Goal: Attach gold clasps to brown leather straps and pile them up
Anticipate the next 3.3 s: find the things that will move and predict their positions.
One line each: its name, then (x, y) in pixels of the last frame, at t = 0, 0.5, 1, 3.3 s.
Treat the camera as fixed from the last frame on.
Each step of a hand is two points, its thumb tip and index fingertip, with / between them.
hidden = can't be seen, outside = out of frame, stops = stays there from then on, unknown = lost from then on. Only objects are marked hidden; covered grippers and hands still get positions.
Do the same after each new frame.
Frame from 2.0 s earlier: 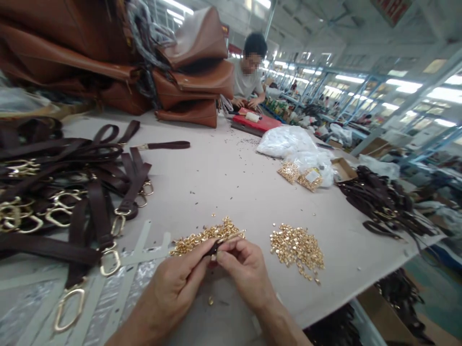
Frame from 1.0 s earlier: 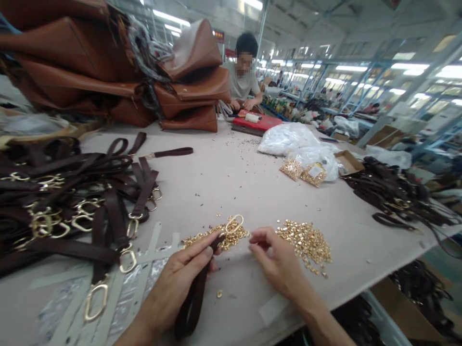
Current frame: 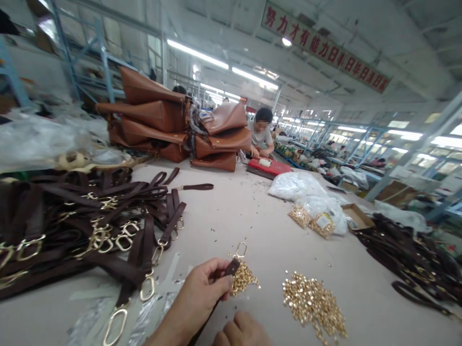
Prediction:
brown leather strap with gold clasp: (225, 279) (216, 267) (219, 274) outside
left hand: (236, 279)/(238, 274) (224, 268)/(227, 270) (222, 275)/(231, 273) outside
right hand: (220, 329)/outside (237, 302)/(233, 309) (236, 279)/(228, 279) outside

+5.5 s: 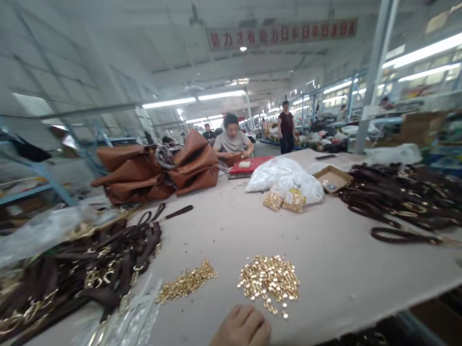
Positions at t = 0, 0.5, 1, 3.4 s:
brown leather strap with gold clasp: (72, 324) (72, 324) (72, 324) outside
left hand: (267, 334)/(269, 333) (177, 338)/(177, 333) (80, 321)/(102, 302) (32, 319)/(56, 310)

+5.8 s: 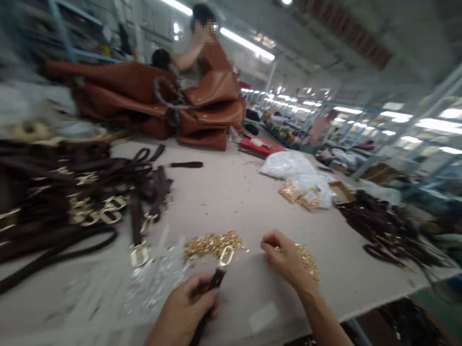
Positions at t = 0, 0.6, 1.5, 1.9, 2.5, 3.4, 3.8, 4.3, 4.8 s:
brown leather strap with gold clasp: (136, 219) (136, 219) (136, 219) (131, 231) (132, 234) outside (164, 328) (177, 343) outside
right hand: (262, 247)/(258, 247) (222, 307)/(210, 319) unknown

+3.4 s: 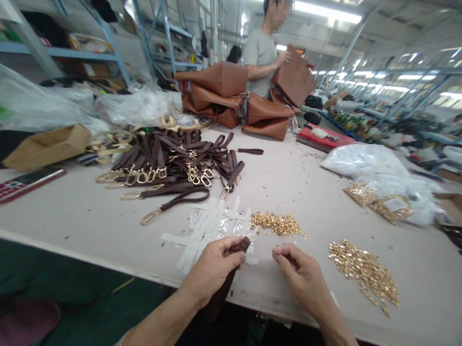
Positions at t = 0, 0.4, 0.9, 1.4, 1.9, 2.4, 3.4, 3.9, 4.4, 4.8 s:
brown leather strap with gold clasp: (230, 271) (249, 258) (258, 271) (264, 280) (265, 264) (262, 265) hidden hidden hidden hidden
brown leather strap with gold clasp: (177, 200) (177, 200) (177, 200) (177, 200) (177, 200) (177, 200) (184, 196) (178, 223) (180, 247) (178, 234)
left hand: (247, 258)/(250, 241) (257, 266)/(266, 255) (266, 272)/(273, 263) (273, 262)/(271, 256) (277, 272)/(274, 264) (273, 270)/(275, 270) (182, 208)/(178, 198) (175, 208)/(172, 218) (191, 234)/(187, 224) (184, 231)/(190, 230)
right hand: (275, 255)/(271, 257) (261, 264)/(258, 267) (269, 268)/(274, 269) (335, 256)/(326, 251) (316, 260)/(314, 259) (280, 271)/(277, 270) unknown

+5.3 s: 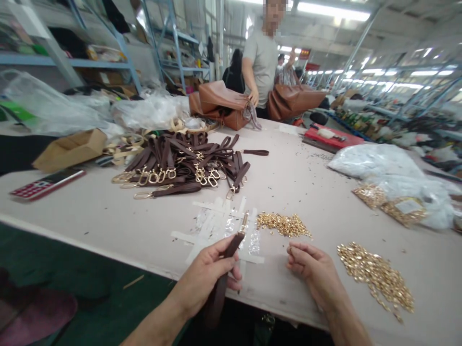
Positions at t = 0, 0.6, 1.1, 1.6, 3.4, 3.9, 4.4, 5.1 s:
brown leather strap with gold clasp: (222, 274) (258, 259) (261, 265) (275, 265) (271, 266) hidden hidden hidden
brown leather strap with gold clasp: (240, 176) (240, 176) (240, 176) (240, 176) (240, 176) (240, 176) (246, 174) (225, 248)
left hand: (239, 258)/(242, 239) (268, 265)/(275, 252) (269, 270)/(277, 259) (280, 264)/(281, 253) (276, 271)/(285, 270) (261, 224)/(263, 217) (240, 185)/(237, 185) (244, 224)/(237, 205)
right hand: (291, 247)/(289, 246) (272, 262)/(271, 265) (275, 268)/(275, 268) (324, 255)/(321, 252) (286, 265)/(292, 263) unknown

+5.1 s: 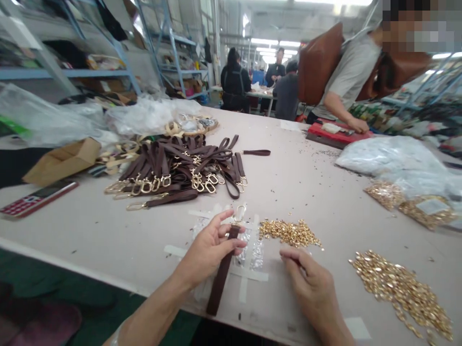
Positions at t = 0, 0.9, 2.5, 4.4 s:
brown leather strap with gold clasp: (224, 266) (275, 300) hidden hidden
left hand: (244, 239)/(236, 215) (284, 310)/(299, 308) unknown
right hand: (287, 260)/(281, 256) (292, 309)/(288, 310) (336, 250)/(329, 246) unknown

